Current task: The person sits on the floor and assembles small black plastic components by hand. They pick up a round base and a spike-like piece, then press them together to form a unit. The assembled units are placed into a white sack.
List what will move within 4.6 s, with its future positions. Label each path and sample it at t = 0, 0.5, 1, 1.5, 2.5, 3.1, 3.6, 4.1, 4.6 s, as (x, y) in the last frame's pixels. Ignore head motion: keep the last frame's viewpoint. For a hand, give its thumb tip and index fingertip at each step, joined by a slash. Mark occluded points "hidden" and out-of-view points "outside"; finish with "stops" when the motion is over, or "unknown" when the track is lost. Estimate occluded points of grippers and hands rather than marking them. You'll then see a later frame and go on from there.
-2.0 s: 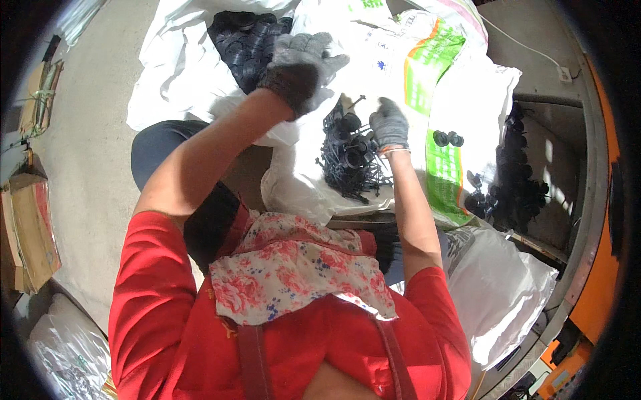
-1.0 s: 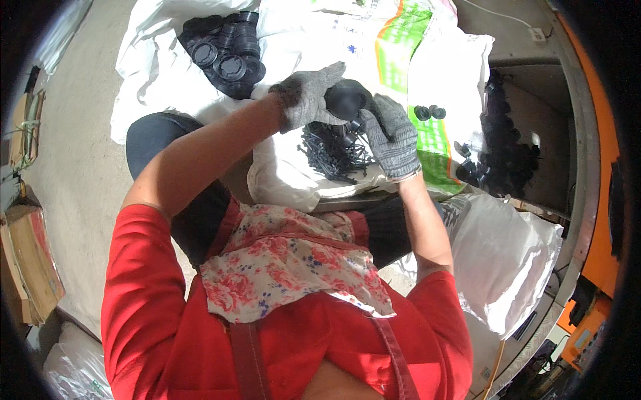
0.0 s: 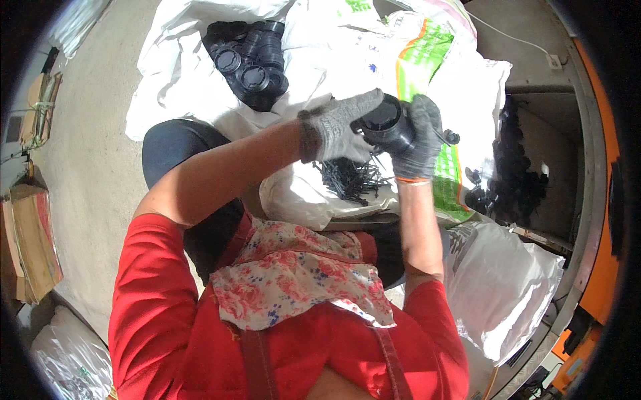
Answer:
pair of black plastic caps: (385, 120) (296, 54) hidden hidden hidden hidden hidden hidden hidden
pair of black plastic caps: hidden (358, 141) (357, 136) (366, 144) (294, 51) (266, 93) (266, 93) (266, 93) hidden
pair of black plastic caps: hidden hidden hidden hidden (364, 129) (364, 136) (363, 148) (373, 120) hidden
left hand: (378, 93)/(380, 115) (335, 85)/(334, 62) (356, 120)/(328, 100) (367, 169)/(370, 133) (326, 89)/(325, 58) (359, 130)/(347, 128) (362, 166)/(369, 147) (363, 96)/(372, 109) (323, 81)/(315, 44)
right hand: (415, 103)/(414, 103) (375, 106)/(381, 95) (357, 147)/(367, 137) (370, 150)/(374, 120) (363, 106)/(379, 101) (380, 152)/(391, 148) (383, 154)/(379, 135) (417, 99)/(389, 97) (386, 127)/(385, 130)

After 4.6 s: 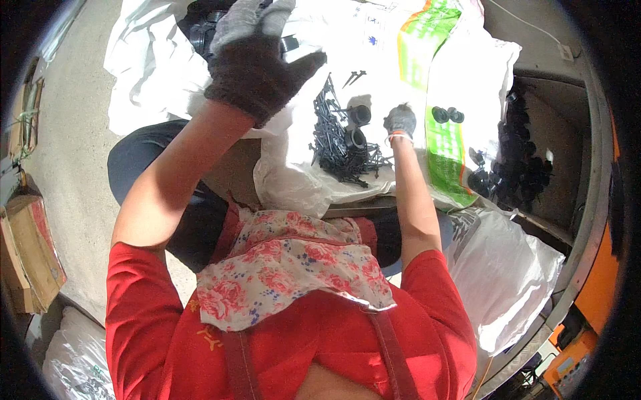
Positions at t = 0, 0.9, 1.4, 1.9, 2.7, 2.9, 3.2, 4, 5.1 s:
long curved wooden stick: (484, 377) (484, 377) (484, 377) (484, 377) outside outside (534, 393) (575, 268) (563, 279)
pair of black plastic caps: (358, 126) (329, 133) (333, 106) (290, 53) hidden hidden hidden hidden hidden
heap of black caps with spikes: (521, 158) (521, 158) (521, 158) (521, 158) (521, 158) (521, 158) (521, 158) (521, 158) (456, 104)
left hand: (317, 61)/(307, 19) (334, 161)/(342, 149) (355, 131)/(373, 111) (329, 68)/(336, 33) (401, 101)/(407, 67) (406, 105)/(410, 74) (401, 113)/(407, 83) (373, 93)/(383, 69) (400, 119)/(409, 100)
right hand: (387, 105)/(386, 107) (361, 164)/(356, 150) (391, 99)/(383, 93) (366, 122)/(382, 110) (471, 374)/(479, 376) (473, 394)/(480, 390) unknown

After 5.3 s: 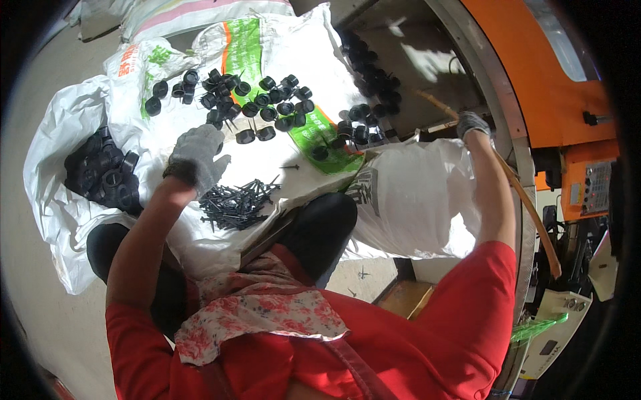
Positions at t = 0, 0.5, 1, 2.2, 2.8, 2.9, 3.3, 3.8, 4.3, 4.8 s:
long curved wooden stick: (486, 142) (456, 135) (390, 102) (377, 163) (394, 169) (402, 171) (481, 187) (482, 189) (556, 258) (518, 311)
heap of black caps with spikes: (260, 100) (267, 106) (260, 108) (245, 146) (249, 144) (243, 147) (256, 146) (239, 155) (236, 149) (236, 149)
left hand: (221, 158)/(216, 141) (224, 147)/(219, 127) (153, 113)/(143, 106) (133, 139)/(132, 134) (153, 140)/(146, 134) (156, 140)/(149, 134) (184, 138)/(175, 127) (188, 130)/(179, 119) (210, 138)/(201, 134) (169, 117)/(157, 108)
right hand: (455, 120)/(455, 118) (457, 139)/(452, 129) (339, 80)/(341, 79) (355, 141)/(350, 130) (356, 139)/(361, 137) (369, 150)/(372, 148) (425, 146)/(427, 147) (499, 195)/(496, 185) (561, 306)/(562, 299) (497, 266)/(499, 261)

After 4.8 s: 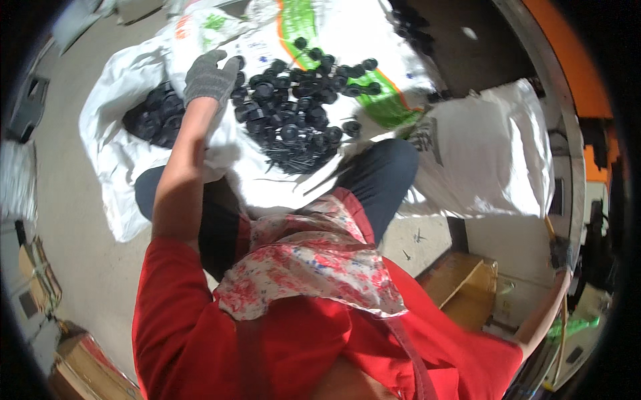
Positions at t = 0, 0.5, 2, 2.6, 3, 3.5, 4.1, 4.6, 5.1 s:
long curved wooden stick: (563, 290) (552, 252) stops
open white woven sack: (138, 130) (138, 130) (145, 106) (165, 97) (156, 109) (161, 98) (162, 99) (160, 95) (169, 97)
bunch of black plastic spikes: (298, 158) (298, 158) (298, 158) (298, 158) (287, 159) (284, 165) (286, 168) (306, 125) (572, 91)
left hand: (233, 60)/(219, 55) (121, 108)/(90, 110) (94, 131)/(100, 123) (181, 84)/(160, 72) (234, 88)/(217, 72) (238, 91)/(222, 69) (243, 90)/(228, 70) stops
right hand: (549, 236)/(550, 232) (465, 116)/(466, 92) (193, 83)/(192, 73) (253, 170)/(253, 163) (300, 160)/(304, 146) (285, 170)/(282, 140) (292, 165)/(283, 153) (299, 123)/(285, 112) (563, 85)/(559, 77)

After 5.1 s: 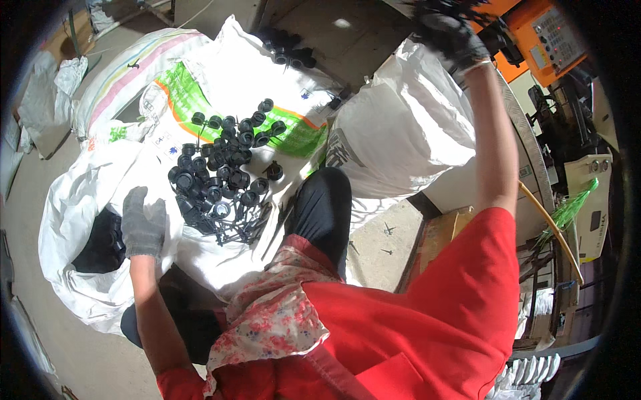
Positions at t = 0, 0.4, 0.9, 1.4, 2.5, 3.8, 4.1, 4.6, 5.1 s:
small bunch of black plastic spikes: (238, 230) (238, 230) (230, 231) (232, 225) (209, 227) (230, 231) (235, 235) (217, 198) (458, 25)
left hand: (157, 203)/(142, 190) (154, 204)/(139, 192) (150, 209)/(133, 199) (155, 214)/(140, 201) (160, 219)/(144, 208) (164, 218)/(149, 204) (166, 216)/(151, 203) (162, 215)/(150, 204) (158, 212)/(148, 199)
right hand: (428, 20)/(421, 15) (431, 48)/(433, 41) (246, 239)/(232, 220) (239, 221)/(224, 198) (185, 220)/(194, 208) (234, 240)/(228, 229) (240, 243)/(233, 231) (221, 202)/(208, 196) (445, 25)/(445, 19)

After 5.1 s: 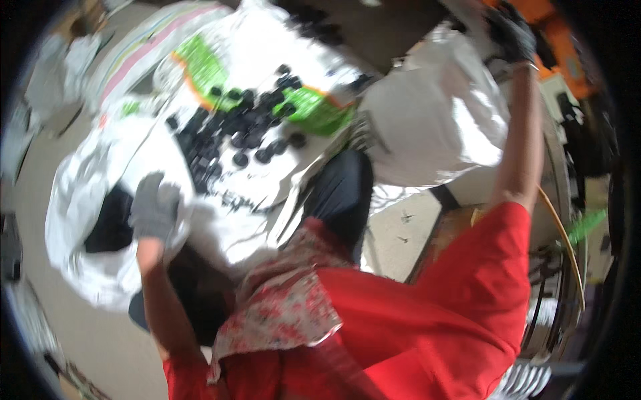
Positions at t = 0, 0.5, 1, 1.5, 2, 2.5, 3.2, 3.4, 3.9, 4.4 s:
open white woven sack: (118, 210) (111, 220) (109, 195) (111, 197) (111, 220) (111, 217) (112, 208) (109, 211) stops
heap of black caps with spikes: (238, 125) (238, 125) (235, 116) (232, 127) (238, 139) (231, 135) stops
pair of black plastic caps: hidden hidden hidden hidden hidden hidden (206, 190) (204, 191) (201, 191) (220, 198)
left hand: (170, 192)/(161, 178) (158, 196)/(145, 189) (170, 214)/(157, 201) (171, 210)/(159, 197) (179, 224)/(173, 222) (97, 194)/(100, 200) (83, 172)/(91, 171) (127, 166)/(138, 172) (187, 190)/(188, 197) (210, 193)/(216, 185)
right hand: (488, 19)/(488, 13) (316, 52)/(310, 36) (173, 149)/(165, 135) (201, 191)/(195, 181) (233, 197)/(216, 192) (243, 198)/(228, 192) (198, 250)/(182, 240) (211, 195)/(212, 180) (211, 189)/(210, 181) (237, 205)/(225, 177)

